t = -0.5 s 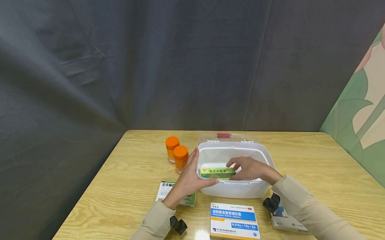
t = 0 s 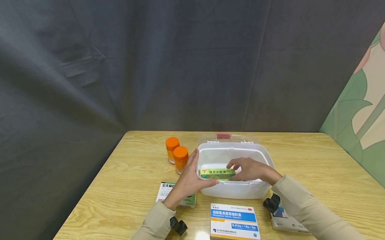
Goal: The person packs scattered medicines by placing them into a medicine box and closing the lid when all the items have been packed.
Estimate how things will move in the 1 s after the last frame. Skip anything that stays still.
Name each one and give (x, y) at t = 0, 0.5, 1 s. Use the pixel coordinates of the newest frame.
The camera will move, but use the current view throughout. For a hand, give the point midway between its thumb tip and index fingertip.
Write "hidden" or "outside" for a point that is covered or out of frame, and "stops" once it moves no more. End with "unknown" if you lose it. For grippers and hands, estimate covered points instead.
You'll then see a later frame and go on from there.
right hand: (232, 176) (231, 168) (237, 157)

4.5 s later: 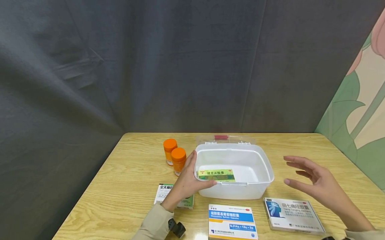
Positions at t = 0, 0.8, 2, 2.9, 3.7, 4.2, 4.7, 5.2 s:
right hand: (290, 169) (295, 182) (300, 198) (305, 206) (308, 215) (309, 214) (310, 211) (314, 203)

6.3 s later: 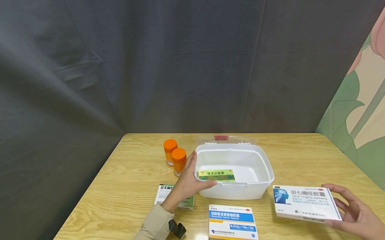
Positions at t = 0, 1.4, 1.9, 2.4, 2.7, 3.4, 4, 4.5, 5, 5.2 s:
white medicine carton with blue head picture: (307, 203) (311, 192) (309, 183) (303, 179) (301, 178) (289, 171) (279, 166) (269, 164) (260, 162) (256, 160)
right hand: (329, 204) (336, 195) (335, 188) (328, 184) (324, 181) (313, 174) (302, 168) (290, 165) (281, 162) (277, 160)

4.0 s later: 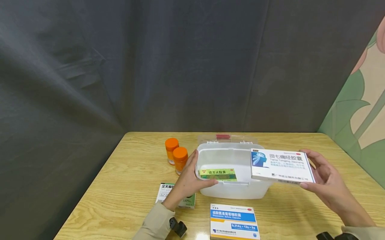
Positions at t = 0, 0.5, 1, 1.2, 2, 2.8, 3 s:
white medicine carton with blue head picture: (282, 166) (271, 164) (262, 162) (258, 159) (243, 155) (231, 157) (229, 159)
right hand: (304, 168) (292, 165) (283, 162) (279, 160) (263, 155) (248, 153) (245, 154)

